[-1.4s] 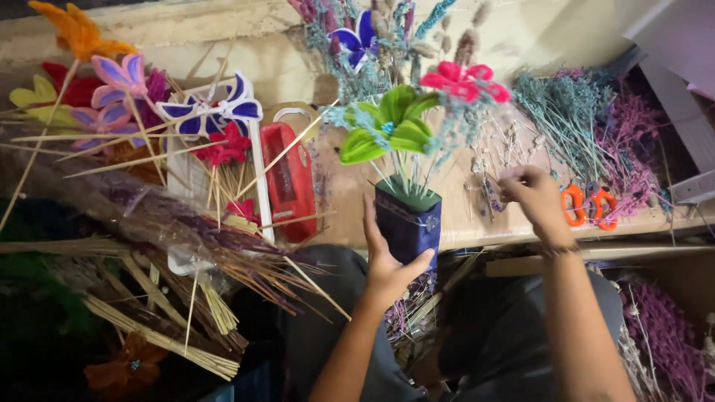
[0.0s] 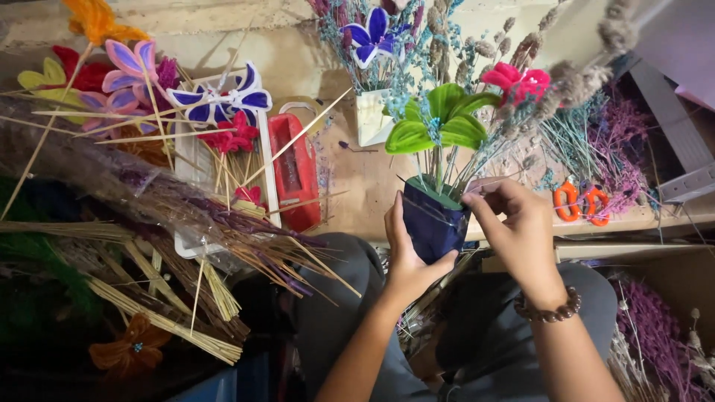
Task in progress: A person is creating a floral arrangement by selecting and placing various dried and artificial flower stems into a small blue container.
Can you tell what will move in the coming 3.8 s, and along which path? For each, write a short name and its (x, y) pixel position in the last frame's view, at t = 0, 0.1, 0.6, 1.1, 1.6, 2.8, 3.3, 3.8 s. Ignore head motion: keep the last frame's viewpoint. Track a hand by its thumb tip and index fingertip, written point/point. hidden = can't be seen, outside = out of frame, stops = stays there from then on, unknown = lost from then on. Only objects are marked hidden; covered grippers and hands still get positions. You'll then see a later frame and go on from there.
small blue container with flower arrangement: (435, 223) (434, 222) (426, 217) (423, 212) (405, 196) (429, 209) (428, 213) (427, 216)
small dried flower sprig: hidden hidden hidden (496, 186) (492, 195) (452, 169) (440, 175) (445, 178)
left hand: (454, 255)/(400, 192) (454, 255)/(399, 191) (447, 249)/(390, 191) (453, 247)/(387, 189) (419, 215)/(380, 190) (437, 221)/(404, 187) (442, 221)/(409, 189) (447, 217)/(412, 189)
right hand: (465, 193)/(473, 193) (467, 190)/(477, 193) (504, 175)/(501, 172) (493, 171)/(499, 172) (496, 193)/(502, 193) (453, 173)/(461, 174) (437, 183)/(445, 185) (445, 186)/(449, 193)

